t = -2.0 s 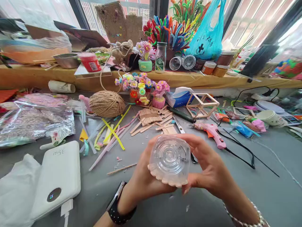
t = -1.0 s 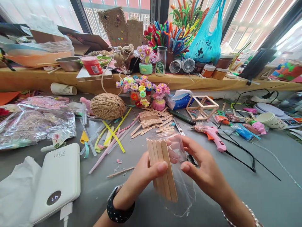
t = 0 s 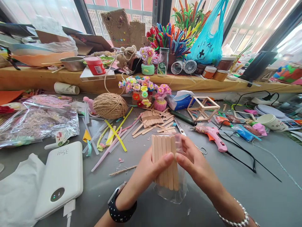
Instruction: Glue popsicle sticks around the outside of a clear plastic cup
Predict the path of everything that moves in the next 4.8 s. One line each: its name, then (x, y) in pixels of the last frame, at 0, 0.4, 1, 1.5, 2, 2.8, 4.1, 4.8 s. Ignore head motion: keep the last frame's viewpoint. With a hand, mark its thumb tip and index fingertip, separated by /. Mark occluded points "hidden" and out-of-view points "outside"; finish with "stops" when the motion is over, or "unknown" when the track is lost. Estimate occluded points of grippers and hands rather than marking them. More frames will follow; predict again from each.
clear plastic cup with popsicle sticks glued on: (168, 167) (169, 167) (170, 171) (170, 171) (164, 157) hidden (140, 139) (150, 146)
flat panel of popsicle sticks: (152, 119) (152, 119) (152, 119) (152, 119) (152, 119) (152, 119) (152, 119) (161, 118)
left hand: (175, 153)/(174, 142) (170, 149)/(176, 152) (178, 158)/(176, 145) (178, 161)/(176, 147) (166, 142)/(166, 140) (106, 129)/(142, 123) (140, 128)/(121, 121) (165, 132)/(163, 131)
right hand: (177, 155)/(173, 134) (173, 204)/(180, 138) (172, 205)/(179, 138) (171, 201)/(180, 138) (178, 174)/(179, 135) (199, 130)/(196, 130) (165, 128)/(168, 128) (174, 121)/(176, 121)

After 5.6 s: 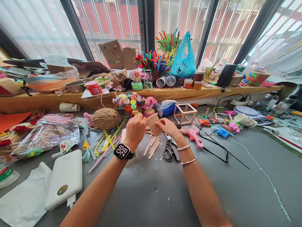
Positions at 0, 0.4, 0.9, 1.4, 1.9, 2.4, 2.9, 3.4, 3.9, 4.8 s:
flat panel of popsicle sticks: (154, 124) (160, 129) (172, 139) (171, 142) (168, 144) (168, 143) (166, 143) (167, 145) (164, 143) (162, 139)
left hand: (144, 121)/(144, 122) (149, 125)/(150, 123) (154, 136)/(156, 127) (146, 145)/(149, 145) (156, 141)/(156, 142) (156, 142)/(158, 138) (153, 141)/(157, 135) (153, 144)/(159, 136) (162, 140)/(167, 139) (160, 145)/(162, 133)
right hand: (156, 123)/(157, 124) (156, 123)/(156, 124) (172, 132)/(172, 133) (172, 138)/(172, 135) (165, 139)/(165, 134) (170, 144)/(173, 134) (167, 139)/(168, 139) (165, 142)/(164, 140) (167, 137)/(164, 139) (165, 147)/(164, 150)

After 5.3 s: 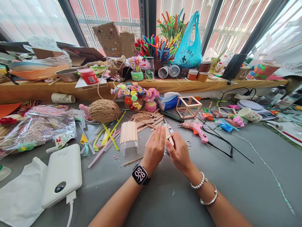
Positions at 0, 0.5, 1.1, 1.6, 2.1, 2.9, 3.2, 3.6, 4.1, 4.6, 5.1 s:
left hand: (163, 139)/(166, 125) (168, 141)/(170, 128) (167, 141)/(171, 132) (167, 141)/(170, 133) (168, 142)/(169, 131) (167, 136)/(166, 141) (168, 136)/(168, 134) (167, 136)/(168, 134) (170, 139)/(169, 136) (172, 138)/(168, 136) (169, 137)/(168, 142)
right hand: (167, 140)/(168, 145) (171, 134)/(172, 142) (172, 134)/(169, 141) (171, 134)/(170, 142) (172, 134)/(171, 142) (176, 128)/(172, 135) (170, 133)/(174, 140) (170, 132)/(171, 139) (169, 134)/(173, 143) (171, 133)/(172, 142) (169, 133)/(167, 146)

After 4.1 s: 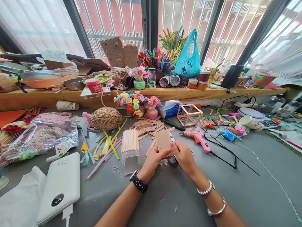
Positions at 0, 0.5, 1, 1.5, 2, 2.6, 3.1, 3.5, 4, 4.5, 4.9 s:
flat panel of popsicle sticks: (164, 143) (164, 142) (165, 144) (166, 147) (167, 147) (165, 149) (166, 150) (162, 148) (157, 141) (154, 142) (154, 142)
single wooden popsicle stick: hidden hidden hidden hidden hidden (172, 151) (173, 151) (176, 150) (191, 144) (174, 152) (160, 157)
left hand: (172, 148)/(171, 145) (174, 148)/(170, 145) (171, 147)/(170, 151) (173, 151)/(172, 155) (173, 151)/(172, 156) (172, 154)/(173, 161) (170, 154)/(172, 163) (167, 152)/(167, 165) (166, 142)/(167, 152) (162, 142)/(166, 144) (160, 139)/(162, 142)
right hand: (171, 143)/(175, 152) (173, 142)/(173, 151) (171, 143)/(169, 155) (171, 147)/(169, 160) (171, 147)/(168, 160) (170, 149)/(168, 164) (170, 150)/(171, 163) (173, 147)/(179, 163) (189, 140)/(198, 157) (175, 146)/(184, 164) (166, 152)/(168, 158)

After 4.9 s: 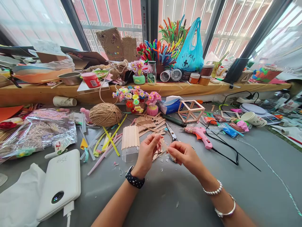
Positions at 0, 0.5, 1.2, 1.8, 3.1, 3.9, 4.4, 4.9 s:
single wooden popsicle stick: (161, 153) (168, 157) (166, 154) (168, 157) (167, 157) (169, 153) (171, 151) (170, 148)
left hand: (161, 135)/(163, 139) (169, 143)/(168, 148) (173, 146)/(171, 153) (174, 147)/(173, 155) (172, 144)/(172, 152) (171, 143)/(169, 151) stops
right hand: (168, 148)/(170, 155) (176, 140)/(173, 139) (174, 142)/(172, 146) (174, 143)/(173, 147) (173, 142)/(172, 145) (173, 144)/(171, 145) (173, 143)/(172, 145) (172, 141)/(169, 143)

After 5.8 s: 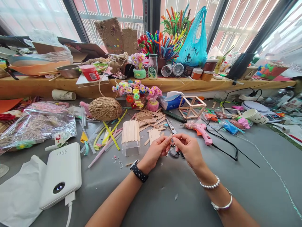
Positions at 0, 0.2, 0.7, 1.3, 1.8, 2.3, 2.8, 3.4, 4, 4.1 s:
single wooden popsicle stick: (169, 148) (170, 143) (169, 143) (170, 142) (171, 138) (169, 144) (171, 141) (172, 141) hidden hidden
left hand: (172, 137)/(170, 145) (170, 138)/(169, 146) (169, 136)/(169, 144) (171, 138)/(168, 148) (173, 141)/(171, 142) (168, 142)/(171, 134) (169, 143)/(172, 134) (171, 142)/(176, 139) (169, 143)/(171, 134) (168, 143)/(171, 134)
right hand: (172, 138)/(171, 139) (171, 139)/(170, 140) (170, 138)/(168, 138) (172, 140)/(172, 142) (173, 138)/(174, 141) (173, 137)/(170, 140) (173, 136)/(169, 144) (174, 138)/(171, 147) (172, 138)/(169, 144) (172, 138)/(169, 144)

